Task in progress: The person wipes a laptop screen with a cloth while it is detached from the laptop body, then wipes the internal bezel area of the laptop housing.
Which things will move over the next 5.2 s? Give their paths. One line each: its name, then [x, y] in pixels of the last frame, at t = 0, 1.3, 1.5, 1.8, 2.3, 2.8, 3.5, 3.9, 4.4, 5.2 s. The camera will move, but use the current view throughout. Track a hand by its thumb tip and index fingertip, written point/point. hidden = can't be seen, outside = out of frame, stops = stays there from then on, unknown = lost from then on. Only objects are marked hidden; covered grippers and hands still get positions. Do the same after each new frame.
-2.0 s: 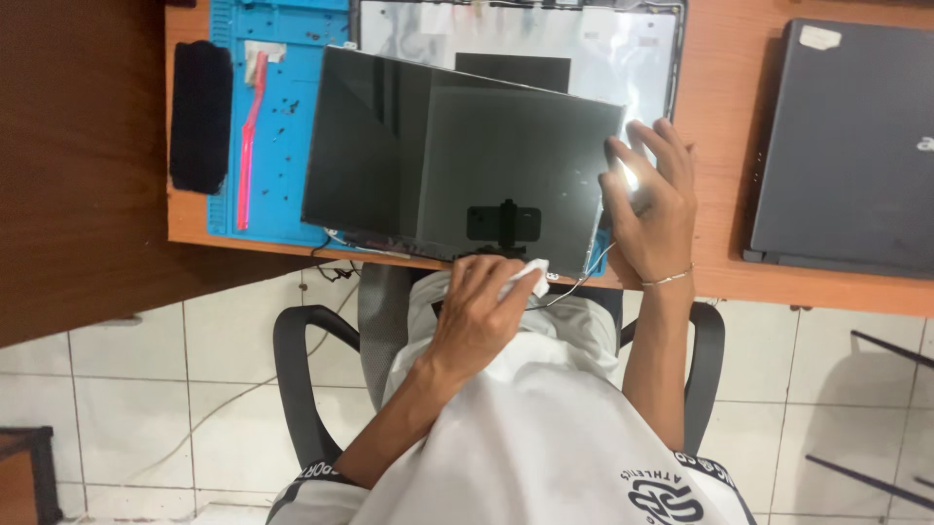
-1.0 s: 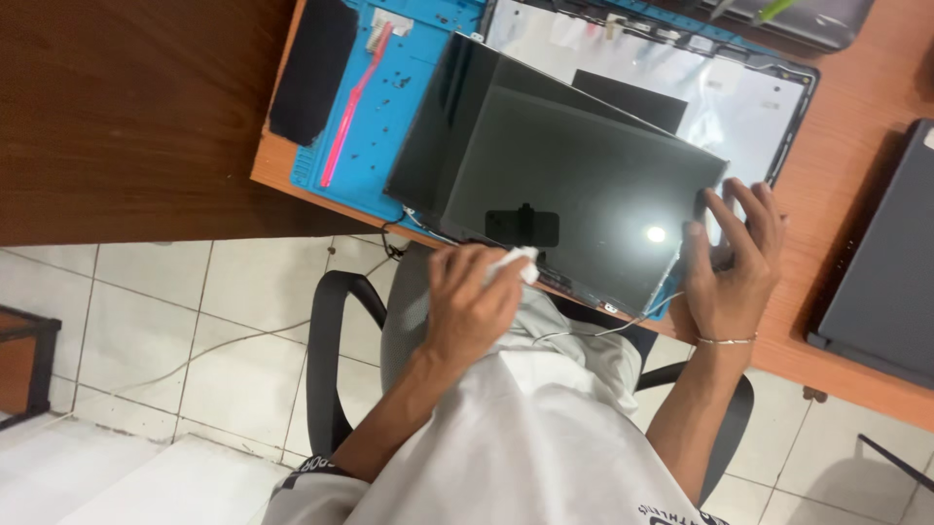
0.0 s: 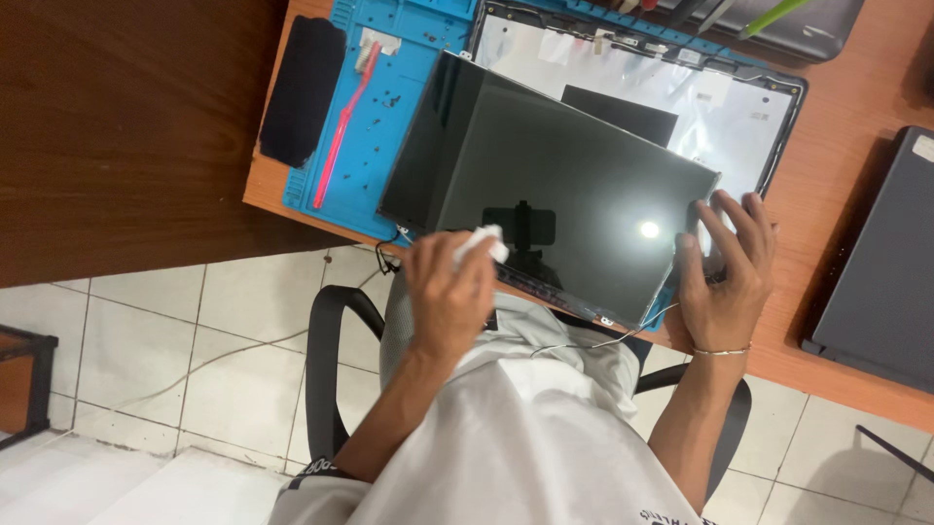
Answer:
white cleaning cloth: [485, 244] [569, 237] [511, 200] [563, 188] [605, 145] [694, 187] [742, 190] [732, 153] [747, 128] [742, 111]
left hand: [484, 252]/[491, 234] [569, 253]/[580, 232] [514, 214]/[522, 195] [565, 202]/[577, 182] [600, 161]/[615, 140] [686, 200]/[722, 181] [733, 205]/[756, 192] [727, 174]/[746, 159] [750, 140]/[771, 121] [726, 135]/[763, 104]
right hand: [685, 240]/[698, 208] [688, 244]/[701, 215] [688, 242]/[701, 214] [692, 243]/[708, 213] [691, 249]/[715, 216] [727, 256]/[757, 227] [747, 255]/[779, 222] [755, 239]/[790, 200] [779, 196]/[806, 158] [772, 198]/[798, 160]

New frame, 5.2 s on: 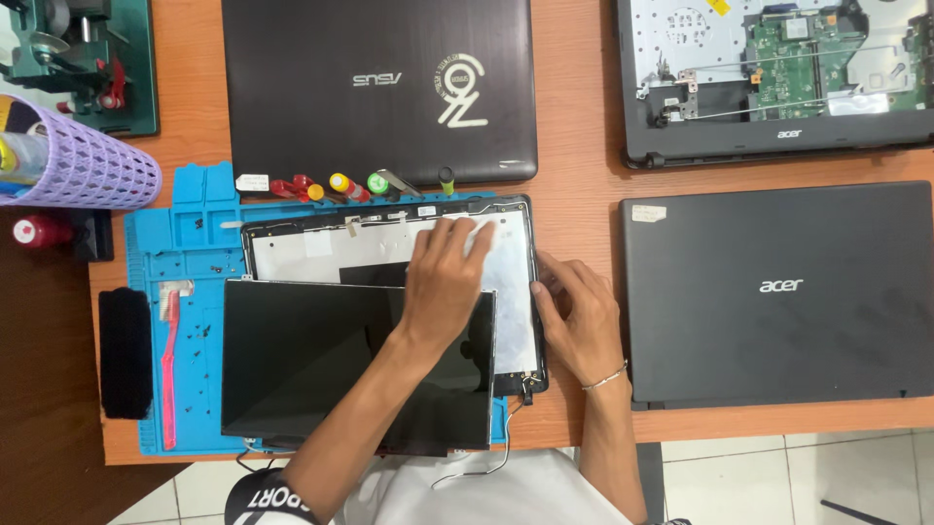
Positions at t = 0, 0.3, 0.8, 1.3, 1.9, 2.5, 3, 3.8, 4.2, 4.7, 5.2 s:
white cleaning cloth: [476, 233] [479, 222] [517, 230] [515, 230] [465, 234] [432, 239] [377, 242] [248, 253] [259, 252] [236, 268] [236, 253]
left hand: [476, 254]/[487, 224] [471, 243]/[484, 212] [506, 253]/[522, 224] [504, 250]/[523, 220] [460, 250]/[477, 224] [429, 257]/[445, 228] [386, 274]/[388, 239] [270, 271]/[256, 242] [278, 272]/[265, 239] [248, 285]/[241, 255] [251, 269]/[238, 239]
right hand: [535, 288]/[538, 252] [536, 288]/[539, 252] [535, 288]/[539, 252] [536, 289]/[540, 253] [535, 289]/[540, 255] [535, 287]/[540, 252] [480, 286]/[479, 248] [399, 291]/[387, 257] stops

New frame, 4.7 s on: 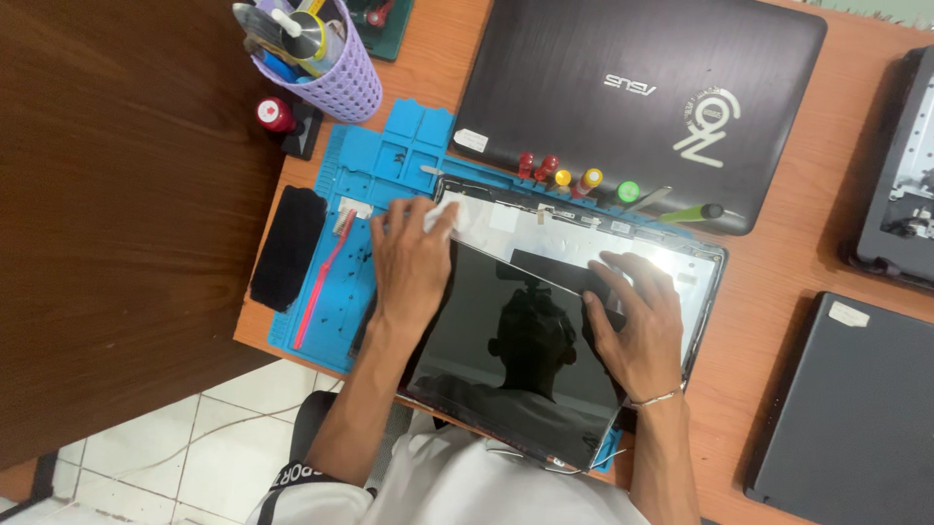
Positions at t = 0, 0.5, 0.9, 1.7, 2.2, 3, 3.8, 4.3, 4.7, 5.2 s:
white cleaning cloth: [444, 214] [449, 201] [448, 198] [432, 209] [448, 200] [574, 234] [570, 240] [672, 272] [699, 269] [688, 343]
left hand: [446, 233]/[454, 204] [452, 220]/[458, 189] [451, 220]/[459, 190] [429, 224]/[438, 204] [449, 225]/[456, 196] [566, 262]/[580, 237] [572, 258]/[583, 239] [650, 295]/[682, 275] [678, 284]/[704, 267] [665, 364]/[681, 350]
right hand: [588, 293]/[597, 262] [589, 294]/[596, 262] [589, 295]/[595, 263] [588, 295]/[594, 263] [589, 295]/[598, 261] [630, 313]/[641, 280] [693, 346]/[710, 314] [696, 339]/[712, 313] [703, 342]/[710, 312] [710, 340]/[709, 315]

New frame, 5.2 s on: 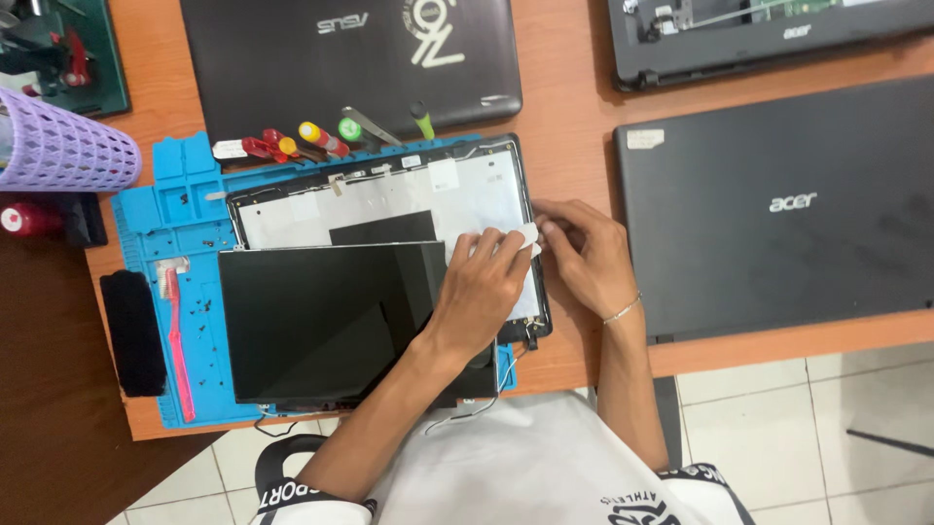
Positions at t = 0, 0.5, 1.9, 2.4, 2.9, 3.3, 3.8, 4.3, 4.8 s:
white cleaning cloth: [525, 239] [528, 306] [519, 311] [497, 319] [513, 333] [516, 329] [541, 326] stops
left hand: [515, 270]/[522, 249] [521, 343]/[531, 311] [500, 317]/[518, 314] [475, 330]/[493, 324] [500, 345]/[508, 336] [492, 349]/[512, 334] [534, 348]/[536, 333] stops
right hand: [547, 225]/[537, 202] [534, 228]/[533, 198] stops

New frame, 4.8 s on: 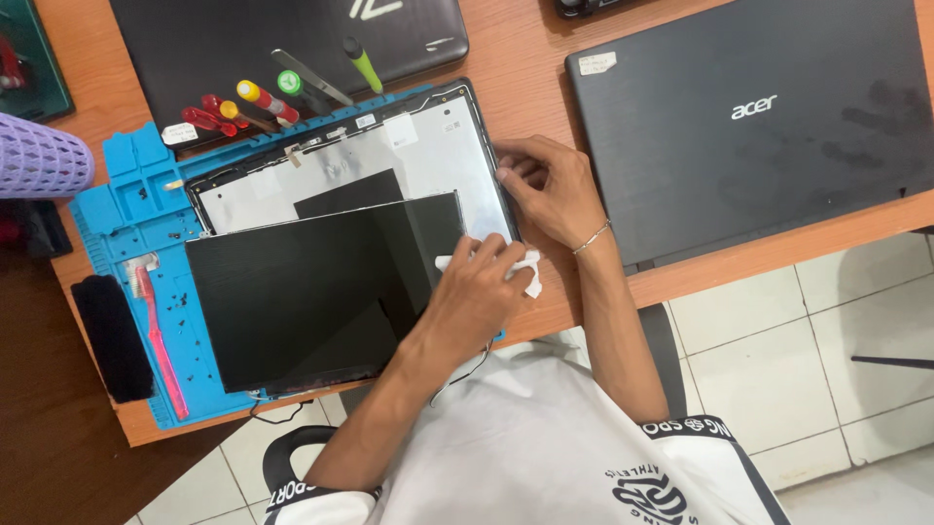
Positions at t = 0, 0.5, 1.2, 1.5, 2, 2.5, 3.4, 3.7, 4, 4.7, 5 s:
white cleaning cloth: [525, 270] [488, 238] [507, 255] [486, 260] [495, 257] [499, 222] [489, 254] [497, 252] [488, 246] [486, 200] [434, 229]
left hand: [516, 291]/[521, 279] [485, 245]/[491, 235] [491, 267]/[503, 266] [472, 274]/[486, 268] [489, 268]/[501, 265] [481, 233]/[497, 222] [468, 265]/[485, 259] [483, 265]/[496, 260] [488, 265]/[494, 263] [484, 215]/[494, 206] [489, 258]/[499, 251]

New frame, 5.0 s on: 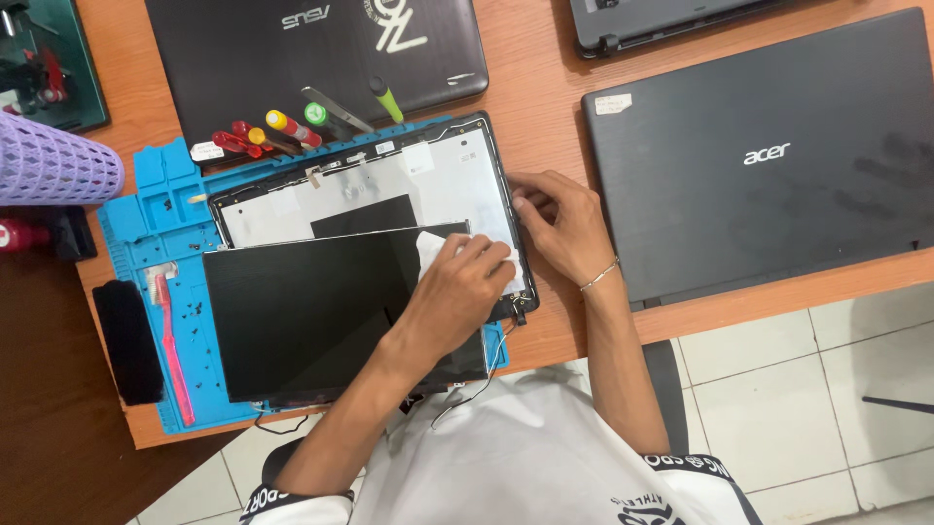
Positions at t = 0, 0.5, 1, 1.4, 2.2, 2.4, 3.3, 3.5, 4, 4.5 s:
white cleaning cloth: [444, 251] [426, 226] [424, 187] [437, 205] [484, 201] [454, 149] [375, 177] [355, 180] [430, 147] [428, 157]
left hand: [494, 282]/[505, 276] [482, 244]/[494, 237] [414, 201]/[437, 183] [426, 220]/[450, 202] [475, 213]/[488, 205] [453, 170]/[465, 149] [380, 191]/[380, 167] [362, 195]/[358, 172] [432, 163]/[434, 134] [427, 179]/[433, 151]

